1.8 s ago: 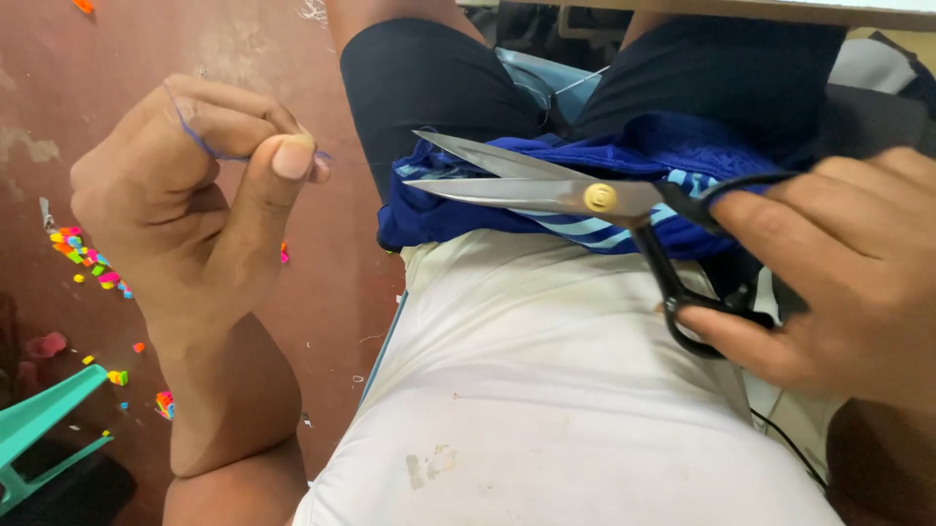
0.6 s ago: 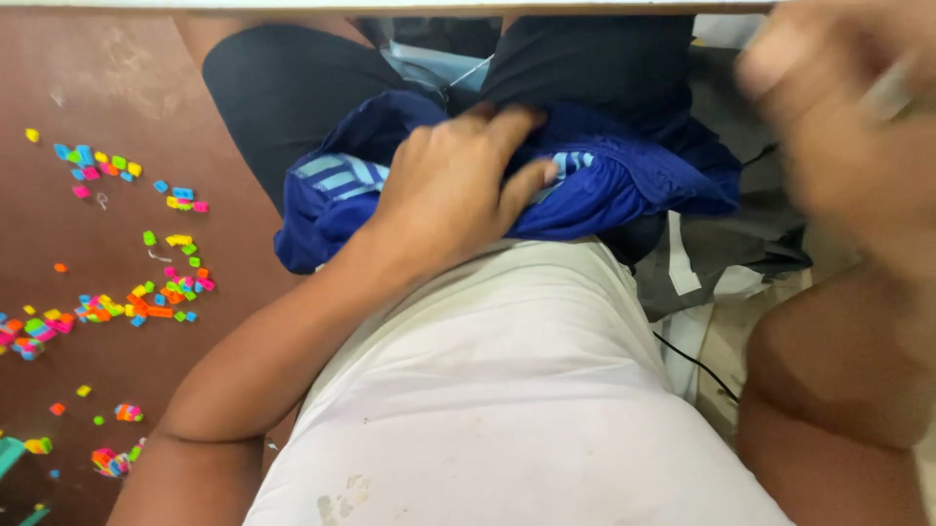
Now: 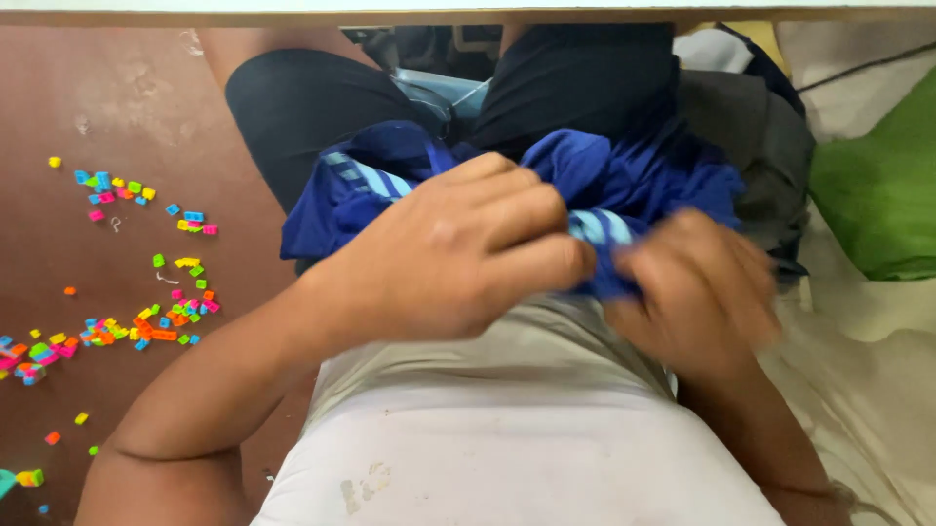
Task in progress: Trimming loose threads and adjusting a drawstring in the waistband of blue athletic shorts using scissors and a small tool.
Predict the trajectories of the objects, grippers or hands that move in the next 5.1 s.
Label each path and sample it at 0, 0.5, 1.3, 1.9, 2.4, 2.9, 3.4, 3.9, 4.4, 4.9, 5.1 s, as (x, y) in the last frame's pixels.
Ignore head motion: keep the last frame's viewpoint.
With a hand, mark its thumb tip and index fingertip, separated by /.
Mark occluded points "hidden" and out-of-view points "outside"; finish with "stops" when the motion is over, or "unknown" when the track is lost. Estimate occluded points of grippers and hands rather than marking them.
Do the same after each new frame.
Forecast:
blue athletic shorts: (548, 190) (553, 259) (532, 254) (520, 252) (539, 228) (524, 199) (517, 196) (510, 194) (495, 186) (510, 187) (508, 188)
left hand: (558, 244)/(562, 255) (467, 338)/(415, 395) (453, 345)/(411, 405) (476, 342)/(446, 388) (501, 239)/(525, 188) (557, 304)/(532, 263) (557, 286)/(540, 265) (521, 254)/(532, 264) (558, 277)/(542, 265) (542, 261)/(557, 273) (542, 272)/(553, 273)
right hand: (608, 286)/(624, 261) (636, 361)/(647, 351) (596, 396)/(592, 331) (582, 384)/(560, 312) (611, 316)/(611, 321) (628, 288)/(603, 305) (578, 290)/(639, 213) (616, 264)/(665, 203) (603, 269)/(643, 234) (587, 241)/(593, 258) (588, 255)/(591, 258)

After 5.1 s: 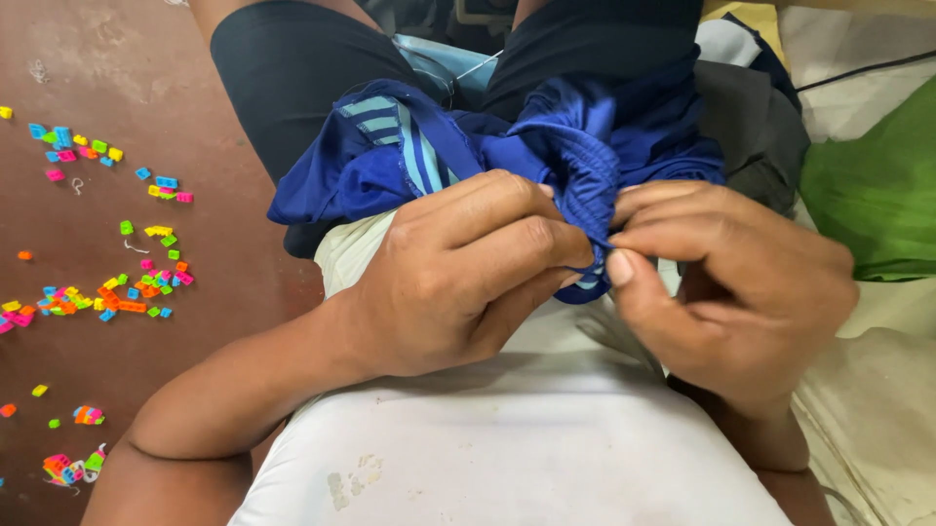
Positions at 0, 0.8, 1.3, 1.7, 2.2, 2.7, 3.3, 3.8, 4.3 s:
blue athletic shorts: (526, 161) (532, 171) (590, 256) hidden hidden hidden hidden outside outside
left hand: (573, 254)/(581, 256) (572, 286)/(565, 275) (666, 317)/(597, 273) unknown
right hand: (613, 238)/(616, 242) (615, 294)/(631, 274) (699, 348)/(751, 236) unknown

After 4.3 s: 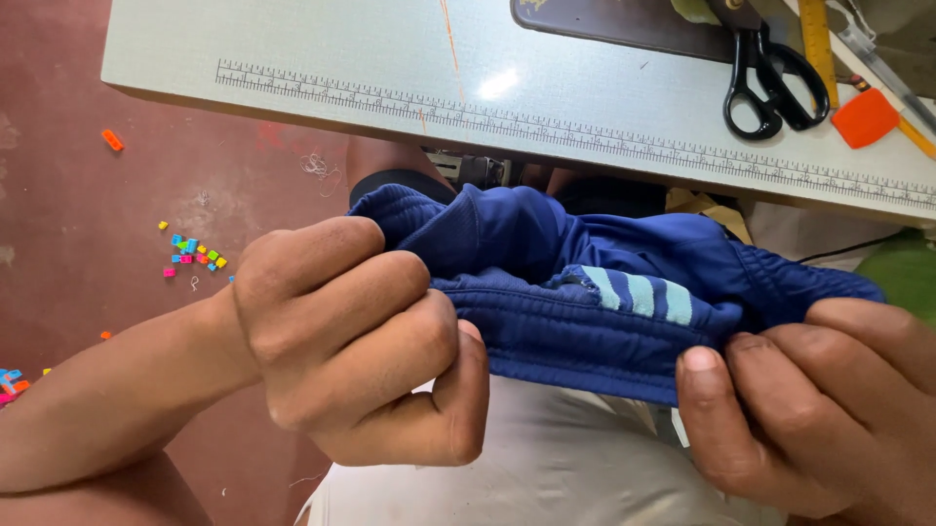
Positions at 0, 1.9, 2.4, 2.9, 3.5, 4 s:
blue athletic shorts: (585, 289) (480, 214) (496, 219) stops
small dark thread snips: hidden hidden (625, 269) (582, 289) (590, 302) (577, 286)
left hand: (434, 318)/(423, 363) (492, 250)/(488, 246) (514, 259)/(489, 187) (509, 262)/(495, 182) (509, 264)/(498, 187) (516, 256)/(495, 191)

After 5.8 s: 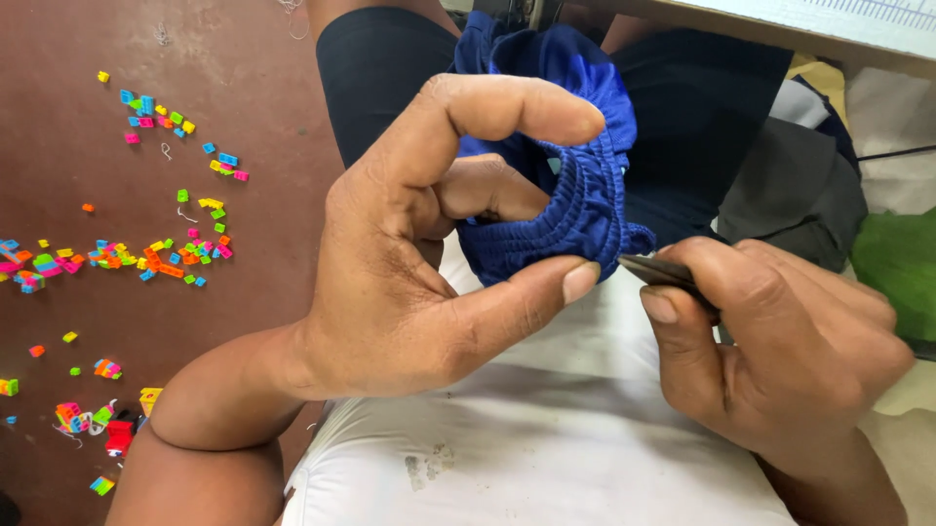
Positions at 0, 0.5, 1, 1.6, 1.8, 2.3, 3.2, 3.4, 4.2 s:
blue athletic shorts: (563, 161) (557, 162) (557, 155) (539, 131) (536, 132) (546, 160) (545, 147) stops
small dark thread snips: (673, 276) (664, 283) (680, 289) (658, 282) (653, 275) (658, 288) stops
left hand: (590, 261)/(568, 129) (583, 261)/(574, 134) (575, 243)/(566, 102) (562, 245)/(601, 168) (570, 237)/(609, 178) (564, 237)/(564, 133) (568, 249)/(577, 147) (570, 242)/(583, 146) (561, 244)/(561, 154)
right hand: (669, 288)/(676, 258) (664, 290)/(674, 262) (680, 305)/(690, 262) (665, 286)/(676, 272) (663, 285)/(666, 264) (653, 291)/(667, 271) (658, 301)/(673, 289) (658, 289)/(668, 279) (651, 300)/(672, 287)

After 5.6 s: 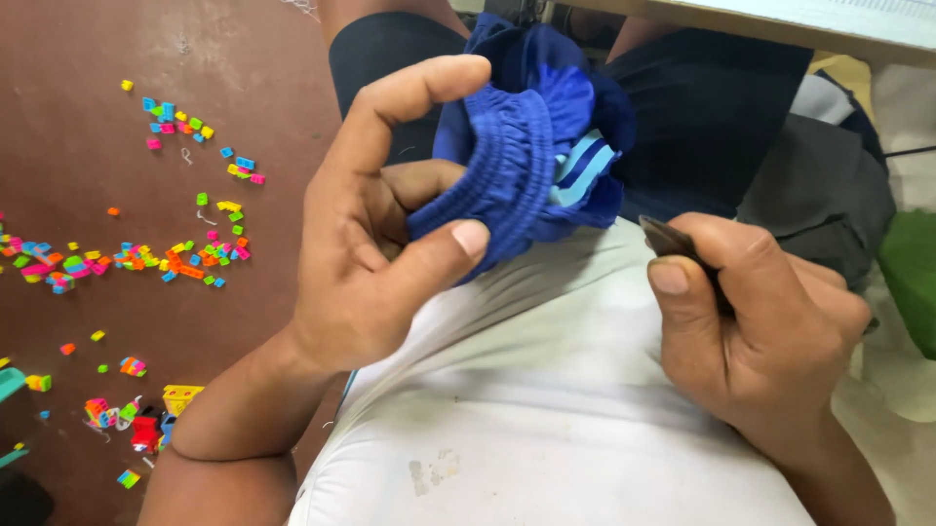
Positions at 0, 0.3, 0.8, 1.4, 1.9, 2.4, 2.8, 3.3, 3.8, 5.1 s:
small dark thread snips: (677, 248) (663, 240) (623, 272) (613, 292) (657, 252) (635, 258) (632, 263) (636, 261) (638, 261) (637, 269)
left hand: (483, 220)/(463, 73) (483, 188)/(475, 68) (465, 186)/(490, 73) (522, 172)/(508, 55) (541, 208)/(521, 61) (543, 244)/(548, 109) (547, 226)/(556, 117) (561, 225)/(574, 122) (561, 235)/(554, 99) (556, 244)/(573, 129)
right hand: (675, 263)/(677, 234) (654, 256)/(644, 221) (589, 230)/(583, 227) (549, 272)/(569, 243) (661, 264)/(656, 223) (646, 259)/(650, 249) (649, 261)/(651, 255) (649, 261)/(658, 252) (636, 279)/(642, 242) (646, 278)/(645, 246)

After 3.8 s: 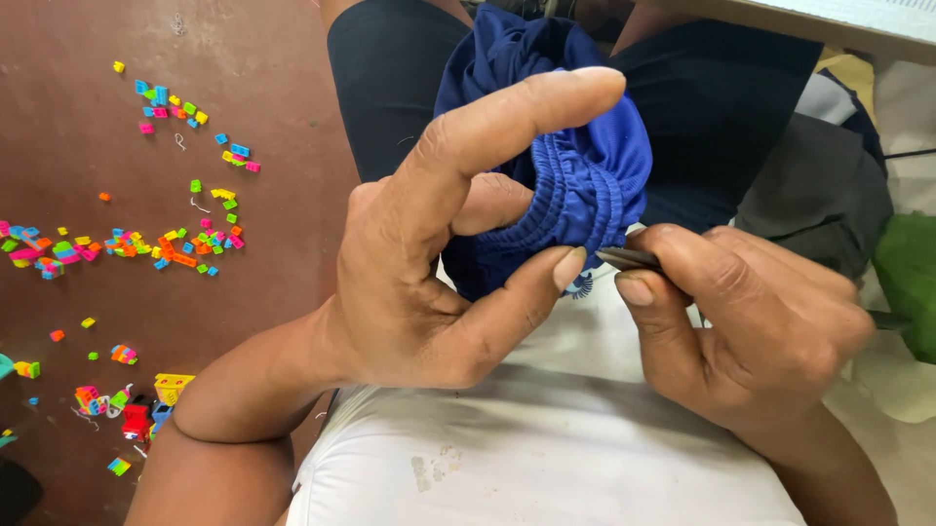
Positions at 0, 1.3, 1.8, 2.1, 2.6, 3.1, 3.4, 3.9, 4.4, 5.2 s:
blue athletic shorts: (548, 158) (547, 155) (553, 155) (553, 143) (557, 145) (556, 140) (552, 143) (556, 139) (559, 141) outside
small dark thread snips: (643, 260) (642, 268) (644, 261) (654, 261) (645, 249) (661, 268) (658, 269) (675, 264) (661, 275) outside
left hand: (568, 232)/(567, 90) (562, 241)/(585, 122) (563, 239)/(593, 102) (586, 250)/(619, 225) (576, 245)/(599, 196) (572, 244)/(601, 205) (569, 250)/(605, 212) (575, 243)/(605, 205) (576, 251)/(611, 210) outside
right hand: (641, 278)/(648, 241) (651, 278)/(651, 245) (643, 283)/(655, 237) (643, 281)/(660, 237) (647, 267)/(653, 241) (654, 279)/(665, 249) (655, 275)/(667, 254) (664, 271)/(673, 242) (655, 281)/(665, 254) outside

